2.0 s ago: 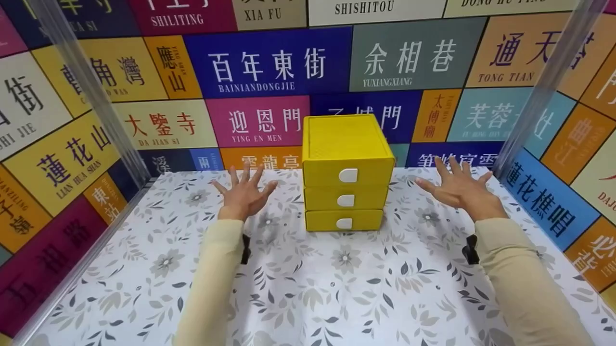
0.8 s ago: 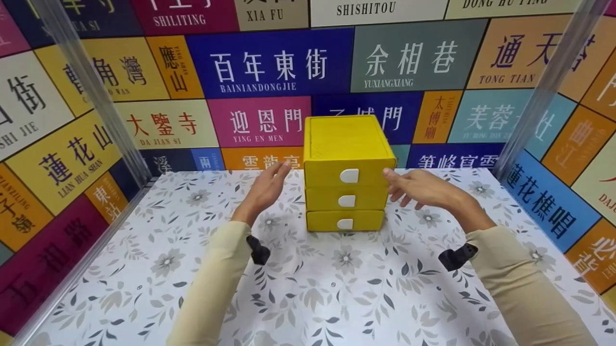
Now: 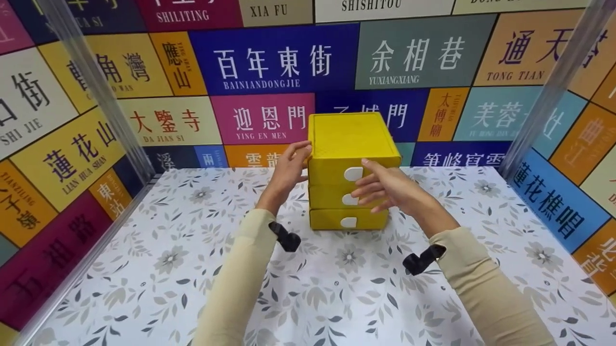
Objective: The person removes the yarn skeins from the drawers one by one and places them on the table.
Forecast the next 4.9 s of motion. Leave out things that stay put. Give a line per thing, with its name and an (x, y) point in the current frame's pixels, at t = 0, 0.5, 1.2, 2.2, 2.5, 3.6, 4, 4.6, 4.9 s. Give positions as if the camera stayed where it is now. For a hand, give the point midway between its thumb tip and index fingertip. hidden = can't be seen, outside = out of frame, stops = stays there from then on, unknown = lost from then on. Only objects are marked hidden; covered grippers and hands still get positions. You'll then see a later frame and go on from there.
yellow drawer with white handle: (352, 172) (352, 172) (352, 176) (357, 185) (356, 185) (358, 191) (359, 192) (359, 194) (359, 197)
right hand: (364, 170) (359, 171) (359, 176) (363, 192) (363, 194) (364, 208) (366, 210) (365, 215) (365, 222)

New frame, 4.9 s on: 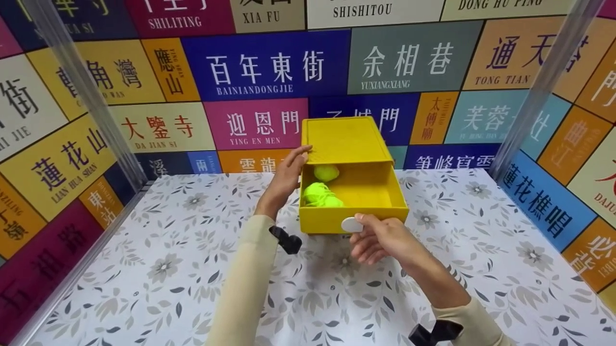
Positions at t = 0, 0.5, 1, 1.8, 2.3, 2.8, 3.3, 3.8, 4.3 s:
large neon green yarn skein: (322, 197) (322, 197) (322, 197) (322, 197) (322, 197) (322, 197) (326, 220) (340, 210) (384, 175)
right hand: (360, 226) (363, 237) (364, 243) (372, 253) (346, 209) (332, 201) (330, 211) (344, 196) (386, 160)

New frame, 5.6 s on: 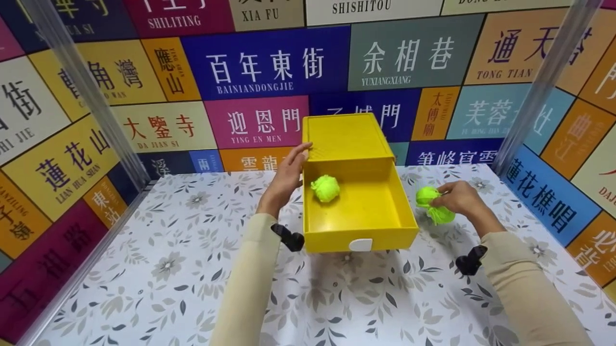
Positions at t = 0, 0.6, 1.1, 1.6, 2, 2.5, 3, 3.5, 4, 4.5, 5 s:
large neon green yarn skein: (434, 206) (434, 223) stops
small neon green yarn ball: (326, 188) (326, 188) (326, 188) (326, 188) (326, 188) (326, 188) (326, 188) (326, 189) (323, 194) (324, 184) (339, 170)
right hand: (439, 193) (439, 207) (437, 184) (424, 153) (394, 142) (354, 155) (339, 171) (337, 169) (334, 178) (331, 172) (341, 163)

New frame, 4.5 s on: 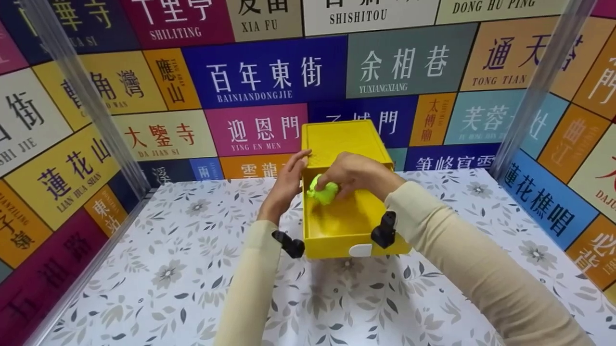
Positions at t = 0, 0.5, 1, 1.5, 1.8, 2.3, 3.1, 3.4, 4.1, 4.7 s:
small neon green yarn ball: (323, 190) (339, 177) (374, 170) (414, 167) (431, 172) (454, 187) (469, 221) (467, 226) (473, 229) (473, 229)
right hand: (331, 178) (340, 170) (375, 161) (413, 157) (428, 161) (456, 175) (476, 208) (475, 214) (474, 204) (446, 182)

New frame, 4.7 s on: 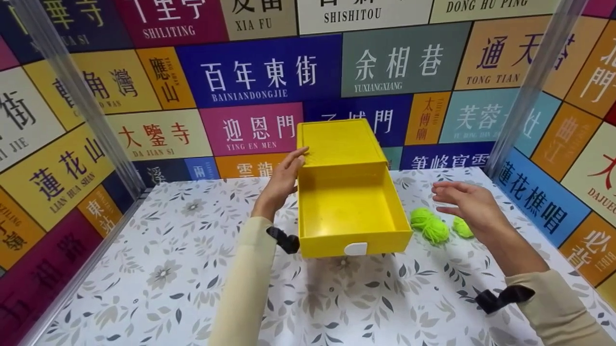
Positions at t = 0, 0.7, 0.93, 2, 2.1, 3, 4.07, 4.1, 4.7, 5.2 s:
yellow drawer with white handle: (353, 213) (353, 213) (353, 213) (353, 214) (353, 214) (351, 208) (349, 197) (348, 196) (346, 191) (344, 186)
right hand: (440, 180) (408, 197) (396, 215) (360, 247) (360, 246) (357, 236) (353, 207) (353, 206) (351, 196) (349, 187)

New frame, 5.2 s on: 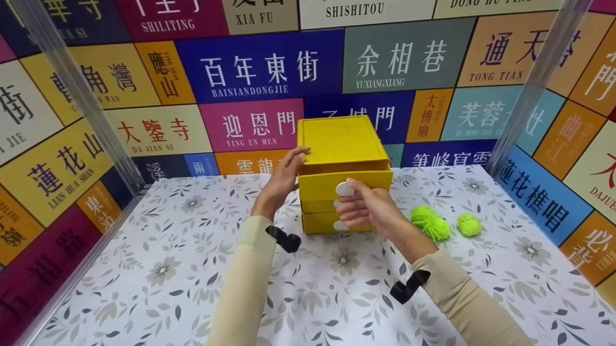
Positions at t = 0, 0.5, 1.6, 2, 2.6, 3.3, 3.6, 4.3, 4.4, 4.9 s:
right hand: (350, 185) (349, 177) (349, 175) (357, 184) (358, 200) (347, 199) (347, 200) (347, 204) (347, 205) (350, 209)

